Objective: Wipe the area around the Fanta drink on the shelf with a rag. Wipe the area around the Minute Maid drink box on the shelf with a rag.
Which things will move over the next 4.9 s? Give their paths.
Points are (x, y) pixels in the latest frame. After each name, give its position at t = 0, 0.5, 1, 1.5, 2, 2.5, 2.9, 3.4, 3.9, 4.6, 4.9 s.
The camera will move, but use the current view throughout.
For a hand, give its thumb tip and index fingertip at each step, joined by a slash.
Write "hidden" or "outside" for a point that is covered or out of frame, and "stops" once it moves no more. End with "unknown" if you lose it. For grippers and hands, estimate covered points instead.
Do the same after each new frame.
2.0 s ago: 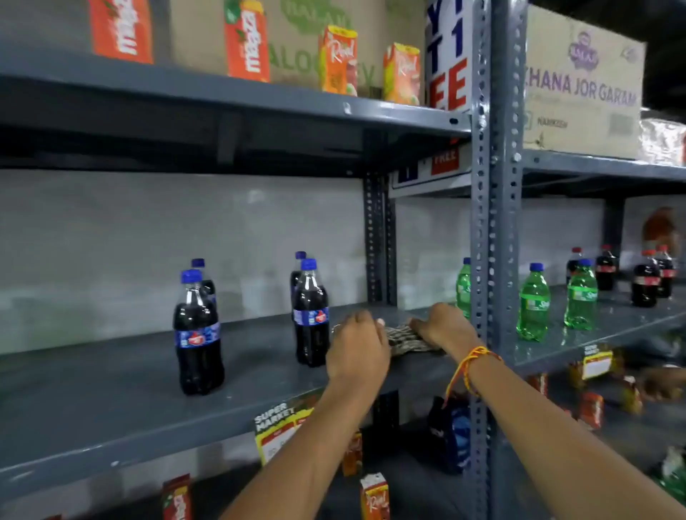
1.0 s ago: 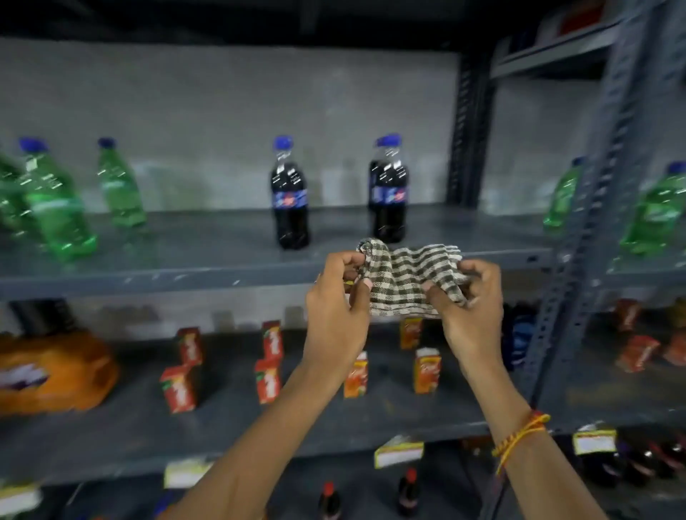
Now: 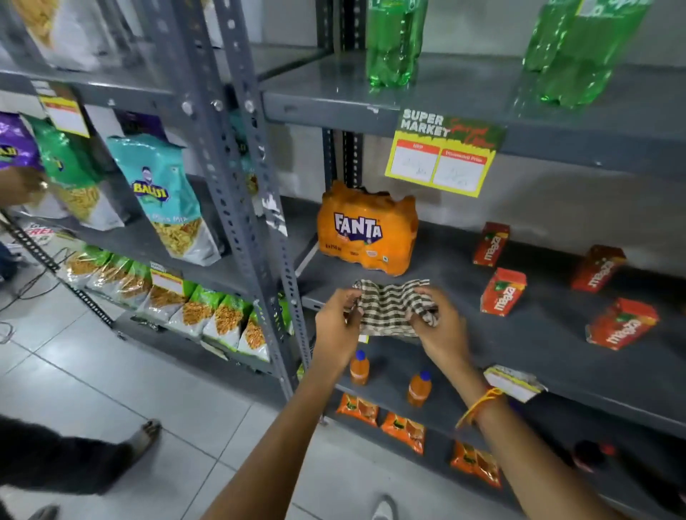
black and white checkered rag: (392, 308) (373, 285) (371, 283) (387, 297) (412, 311) (422, 300) (462, 336) (471, 325) (541, 342) (586, 354) (624, 374)
left hand: (356, 310)/(357, 296) (336, 284)/(342, 275) (323, 301)/(324, 275) (337, 294)/(332, 276) (371, 305)/(369, 288) (389, 311)/(388, 291) (416, 322)/(415, 301) (433, 330)/(424, 318) (492, 339)/(474, 324) (539, 352)/(534, 332) (561, 364)/(549, 337)
right hand: (411, 317)/(414, 292) (385, 293)/(393, 275) (369, 288)/(345, 274) (392, 301)/(378, 285) (421, 326)/(393, 306) (418, 307)/(405, 290) (472, 337)/(464, 323) (468, 326)/(463, 315) (552, 342)/(543, 332) (601, 360)/(580, 340) (635, 384)/(595, 354)

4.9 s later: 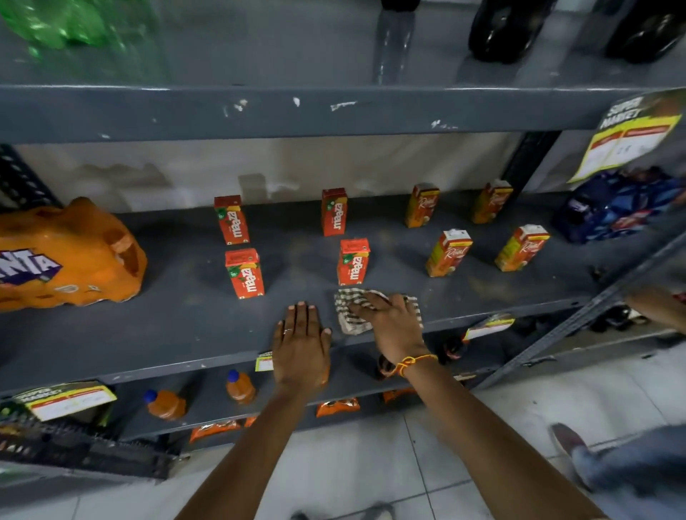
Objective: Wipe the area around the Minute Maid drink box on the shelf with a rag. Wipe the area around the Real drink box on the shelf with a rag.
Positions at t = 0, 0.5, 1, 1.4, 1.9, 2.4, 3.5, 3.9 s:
black and white checkered rag: (371, 310) (412, 292) (466, 313) (448, 304) (472, 297) (550, 308) (536, 208) (506, 203)
left hand: (322, 326)/(310, 303) (369, 323)/(347, 308) (401, 321)/(381, 304) (408, 319)/(384, 303) (452, 313)/(436, 293) (474, 311)/(461, 289) (522, 309)/(509, 290) (521, 300)/(502, 289)
right hand: (379, 317)/(349, 301) (427, 295)/(396, 280) (473, 314)/(452, 308) (463, 308)/(429, 297) (496, 294)/(461, 283) (561, 311)/(533, 300) (542, 216)/(531, 203) (501, 208)/(497, 203)

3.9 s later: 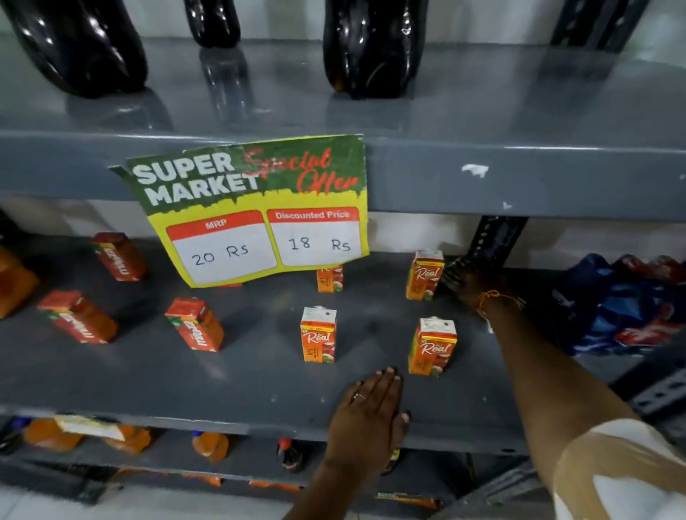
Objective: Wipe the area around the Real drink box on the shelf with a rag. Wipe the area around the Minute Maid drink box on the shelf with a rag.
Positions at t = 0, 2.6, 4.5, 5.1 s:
black and white checkered rag: (458, 274) (358, 286) hidden (265, 309)
left hand: (407, 420)/(401, 395) (296, 405)/(298, 378) (181, 410)/(185, 377) (181, 404)/(185, 373)
right hand: (447, 281)/(450, 273) (345, 318)/(357, 299) unknown

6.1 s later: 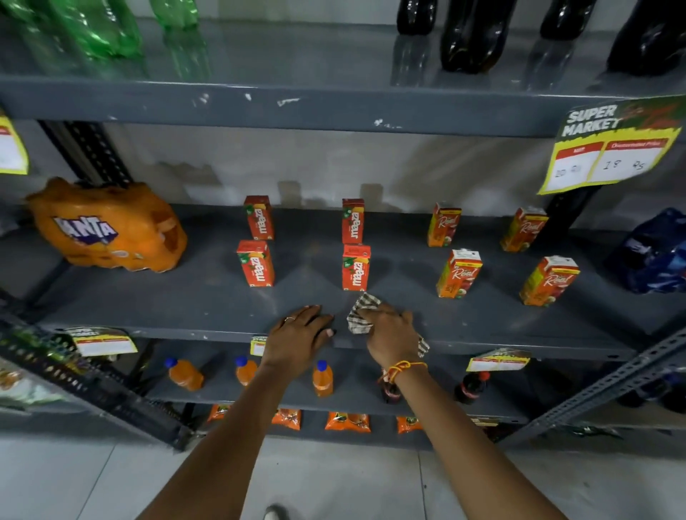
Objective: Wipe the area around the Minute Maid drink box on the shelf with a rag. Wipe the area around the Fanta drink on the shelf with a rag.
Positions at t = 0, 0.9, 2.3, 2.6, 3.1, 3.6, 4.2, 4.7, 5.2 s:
black and white checkered rag: (373, 318) (298, 217) (345, 302) (331, 332) (291, 321) (261, 311) (204, 231) (203, 222) (196, 283)
left hand: (328, 329)/(329, 313) (242, 311)/(249, 306) (238, 314)/(245, 303) (238, 316)/(244, 305) (238, 318)/(246, 306) (200, 318)/(209, 306) (175, 308)/(183, 289) (175, 309)/(182, 292) (154, 306)/(154, 282)
right hand: (374, 328)/(358, 308) (300, 227)/(307, 214) (352, 306)/(332, 294) (329, 339)/(311, 325) (288, 332)/(270, 312) (253, 313)/(257, 298) (199, 260)/(215, 256) (200, 232)/(207, 217) (184, 291)/(171, 275)

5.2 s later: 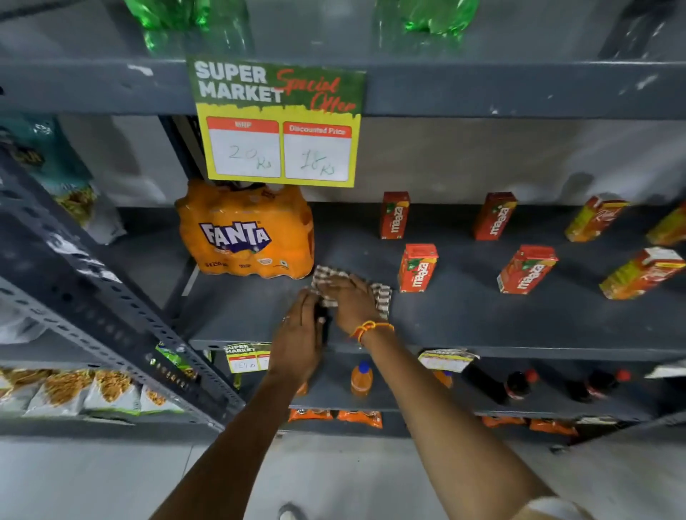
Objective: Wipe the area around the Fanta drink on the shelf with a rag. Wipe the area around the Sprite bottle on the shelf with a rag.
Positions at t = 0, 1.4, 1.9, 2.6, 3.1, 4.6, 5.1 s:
black and white checkered rag: (347, 289) (301, 336) (245, 295) (353, 334) (314, 357) outside hidden
left hand: (319, 317)/(312, 291) (272, 351)/(282, 329) (222, 342)/(222, 325) (263, 332)/(264, 334) (265, 326)/(263, 338) (633, 304)/(607, 295) unknown
right hand: (338, 299)/(316, 281) (325, 329)/(307, 320) (262, 303)/(259, 318) (354, 339)/(328, 327) (326, 353)/(294, 351) outside unknown

